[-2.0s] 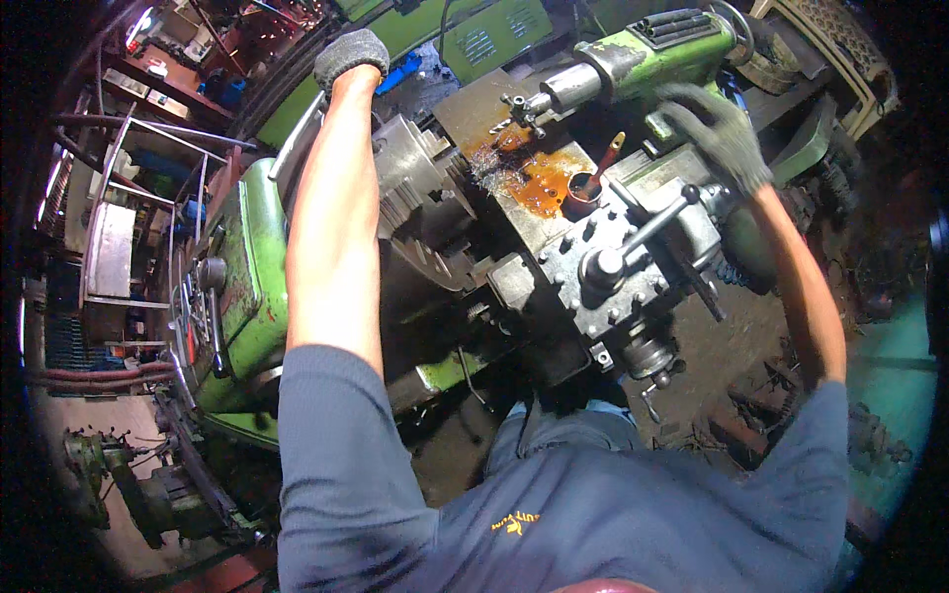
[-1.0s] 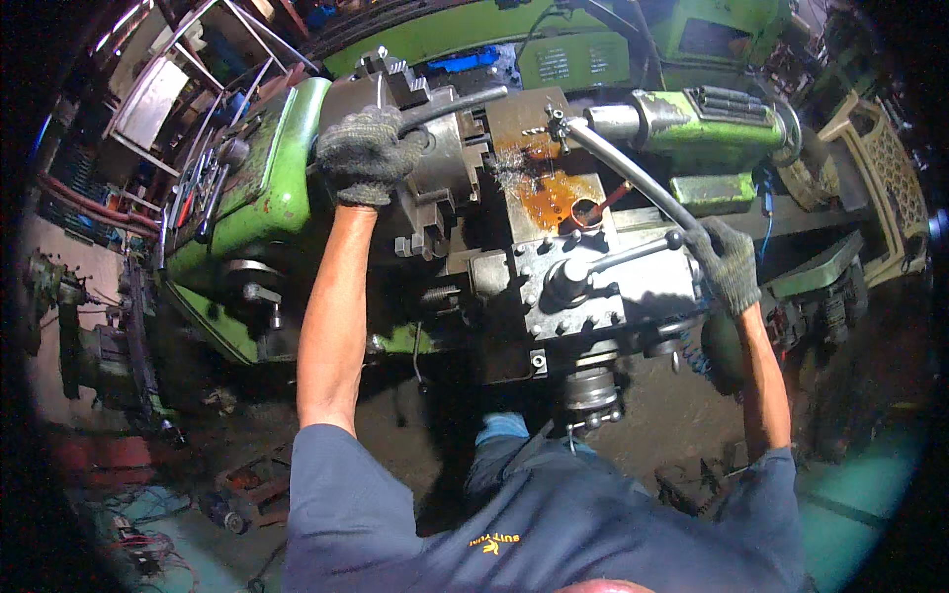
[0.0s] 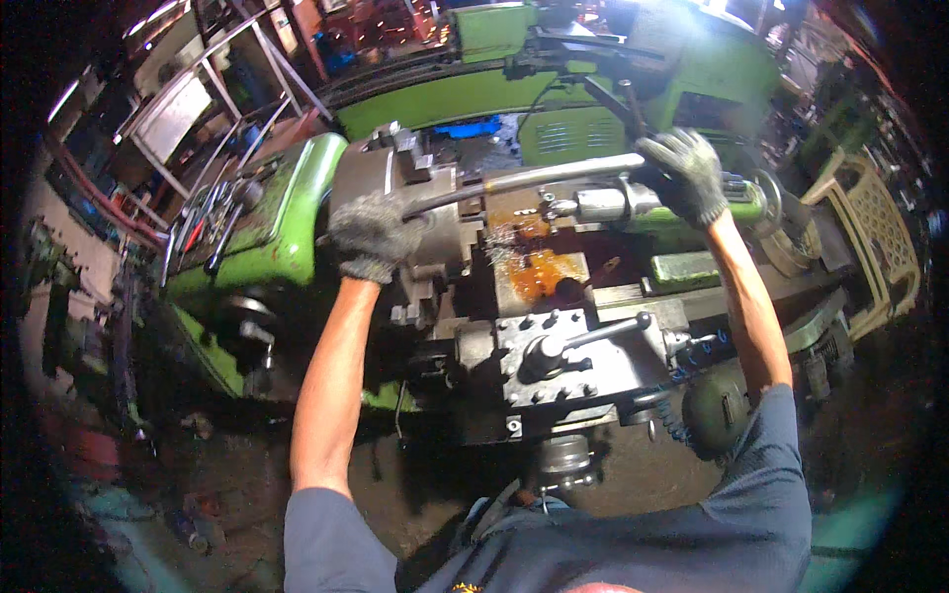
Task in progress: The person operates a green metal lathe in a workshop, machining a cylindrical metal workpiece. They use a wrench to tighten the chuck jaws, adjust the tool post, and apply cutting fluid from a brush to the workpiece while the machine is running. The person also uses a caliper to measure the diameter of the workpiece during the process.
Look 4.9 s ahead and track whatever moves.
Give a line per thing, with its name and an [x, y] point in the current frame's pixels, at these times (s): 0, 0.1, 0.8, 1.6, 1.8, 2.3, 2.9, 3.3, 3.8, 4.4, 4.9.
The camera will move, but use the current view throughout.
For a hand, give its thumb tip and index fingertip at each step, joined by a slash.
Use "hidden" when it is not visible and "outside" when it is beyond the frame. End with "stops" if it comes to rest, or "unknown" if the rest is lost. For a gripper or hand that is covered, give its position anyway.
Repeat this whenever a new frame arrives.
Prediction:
T-handle chuck key: [397, 215] [397, 215] [397, 176] [424, 128] [428, 131] [433, 130] [439, 119] [424, 134] [373, 221] [319, 370] [308, 376]
steel extension pipe: [571, 170] [552, 161] [562, 149] [580, 137] [592, 162] [554, 201] [688, 268] [628, 375] [615, 404] [631, 399] [603, 386]
left hand: [432, 219]/[402, 215] [431, 221]/[394, 221] [423, 184]/[405, 175] [441, 143]/[430, 133] [446, 147]/[439, 137] [445, 144]/[443, 130] [437, 132]/[437, 121] [434, 144]/[430, 138] [387, 234]/[377, 223] [325, 379]/[318, 374] [270, 365]/[267, 352]
right hand: [638, 176]/[645, 152] [619, 157]/[622, 137] [626, 153]/[629, 143] [653, 162]/[663, 156] [663, 198]/[677, 193] [649, 263]/[663, 258] [704, 333]/[718, 340] [626, 415]/[638, 425] [615, 420]/[617, 422] [627, 406]/[630, 404] [601, 404]/[612, 405]

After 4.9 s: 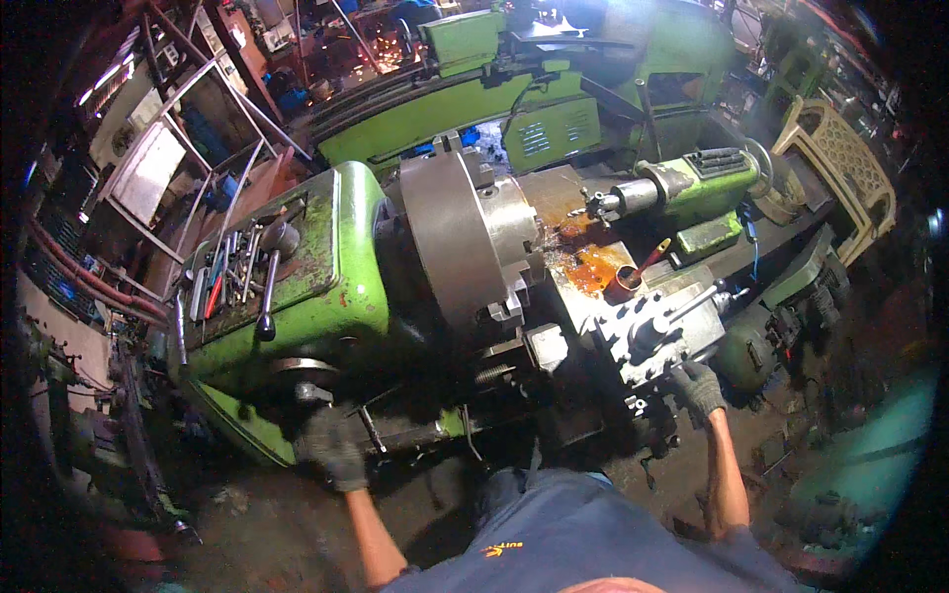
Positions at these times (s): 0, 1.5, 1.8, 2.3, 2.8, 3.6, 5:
steel extension pipe: [679, 353] [687, 382] stops
left hand: [339, 422]/[331, 409] [478, 438]/[482, 441] [471, 431]/[470, 439] [482, 452]/[484, 453] [538, 543]/[528, 535] [521, 515]/[519, 518] [516, 506]/[513, 507]
right hand: [674, 371]/[679, 370] [714, 425]/[713, 427] [711, 454]/[708, 456] [747, 398]/[743, 398] [686, 278]/[687, 269] [653, 240]/[649, 244] [659, 272]/[656, 263]

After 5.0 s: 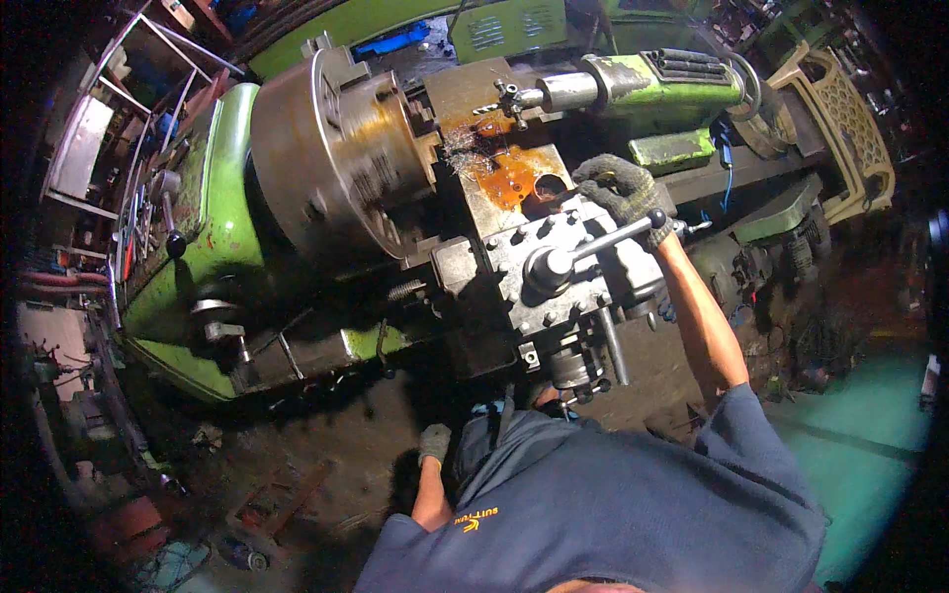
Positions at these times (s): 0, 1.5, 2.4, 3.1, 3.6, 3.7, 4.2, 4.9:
red-handled oil brush: [581, 185] [520, 100] [478, 112] [476, 112] [488, 112] [492, 113] [583, 163] [579, 189]
left hand: [449, 428]/[447, 429] [426, 417]/[427, 417] [423, 418]/[428, 424] [425, 423]/[430, 428] [433, 415]/[431, 415] [430, 418]/[431, 418] [440, 454]/[431, 453] [454, 428]/[454, 425]
right hand: [583, 188]/[581, 176] [539, 98]/[543, 86] [500, 117]/[494, 107] [498, 118]/[494, 109] [499, 118]/[496, 109] [500, 118]/[496, 108] [592, 155]/[591, 146] [591, 183]/[595, 163]

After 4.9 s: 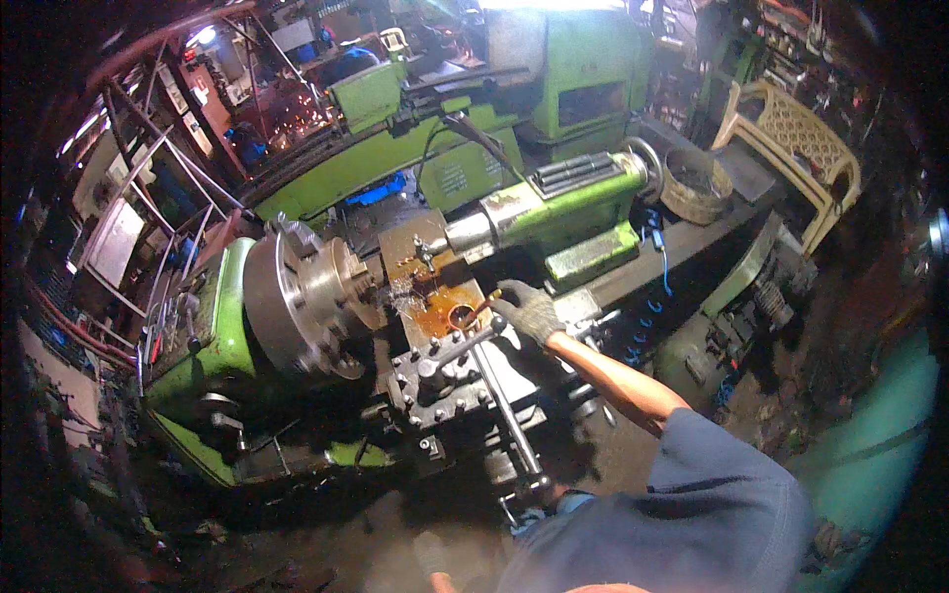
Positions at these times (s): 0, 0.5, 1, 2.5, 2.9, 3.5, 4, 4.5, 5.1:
left hand: [430, 531]/[431, 529] [378, 444]/[367, 432] [437, 406]/[413, 391] [442, 441]/[416, 441] [450, 417]/[424, 414] [445, 414]/[422, 403] [441, 415]/[423, 411] [457, 417]/[424, 397] [444, 393]/[422, 383]
right hand: [493, 303]/[502, 285] [629, 254]/[630, 259] [651, 230]/[651, 231] [627, 215]/[626, 220] [630, 222]/[623, 228] [632, 226]/[623, 233] [635, 226]/[627, 232] [635, 229]/[628, 236] [571, 253]/[563, 248]

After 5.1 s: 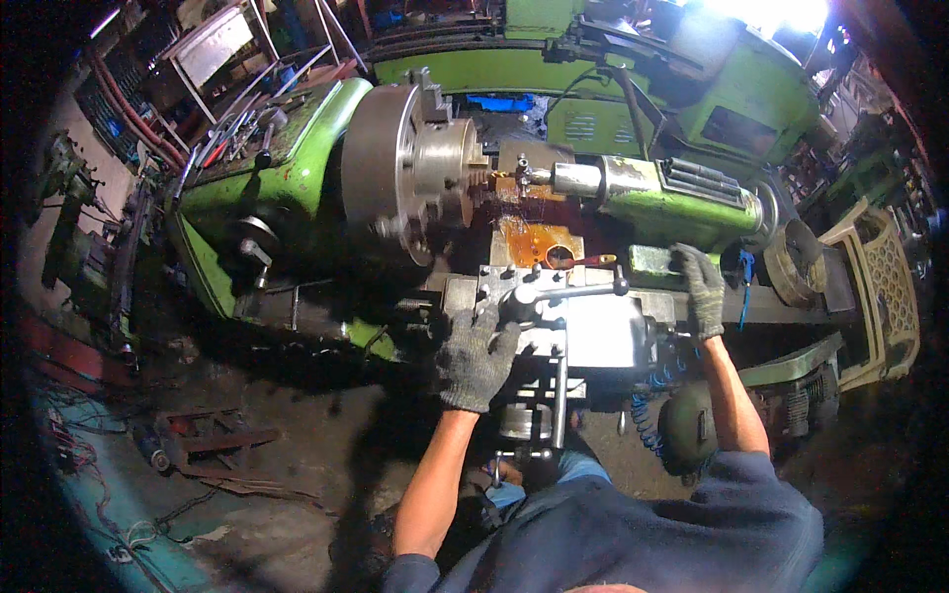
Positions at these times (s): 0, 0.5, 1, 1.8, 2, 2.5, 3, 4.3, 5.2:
left hand: [513, 328]/[496, 308] [494, 330]/[487, 309] [491, 339]/[486, 317] [278, 150]/[278, 140] [281, 139]/[278, 142] [295, 131]/[294, 136] [296, 133]/[295, 139] [296, 133]/[294, 131] [290, 138]/[285, 144]
right hand: [687, 257]/[680, 248] [573, 269]/[580, 275] [576, 261]/[588, 273] [599, 261]/[625, 264] [579, 266]/[610, 267] [598, 270]/[621, 275] [596, 266]/[620, 275] [585, 275]/[611, 279] [577, 264]/[607, 282]

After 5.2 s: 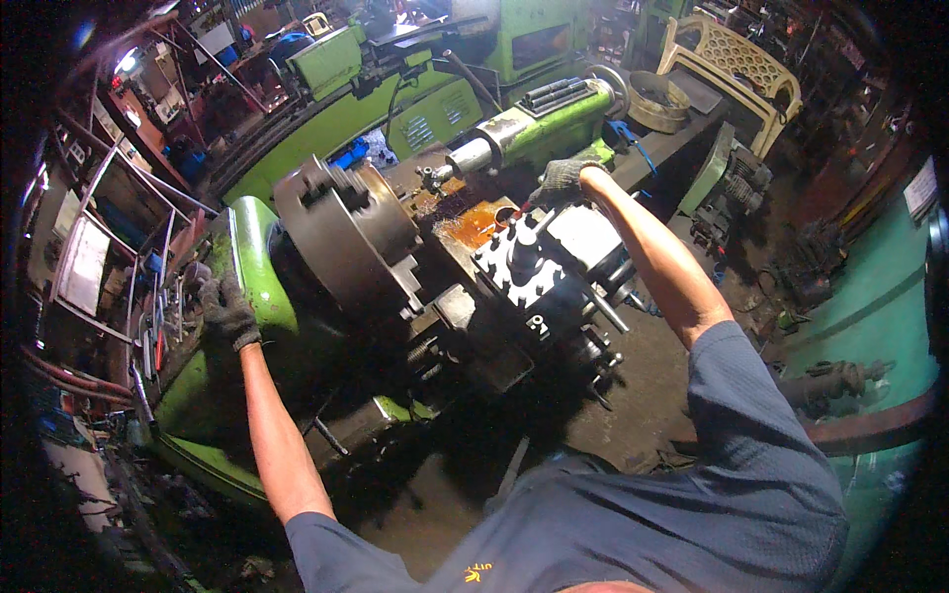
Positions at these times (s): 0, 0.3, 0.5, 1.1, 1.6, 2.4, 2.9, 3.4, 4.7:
left hand: [227, 277]/[224, 288] [227, 273]/[228, 285] [231, 274]/[230, 282] [233, 278]/[231, 284] [278, 350]/[255, 337] [364, 392]/[376, 390] [416, 382]/[420, 385] [594, 409]/[587, 382] [502, 382]/[497, 378]
right hand: [531, 204]/[559, 203] [538, 205]/[563, 204] [536, 204]/[563, 204] [535, 209]/[557, 209] [631, 197]/[635, 185] [455, 466]/[412, 421] [514, 412]/[489, 418] [608, 317]/[546, 295] [558, 187]/[555, 171]

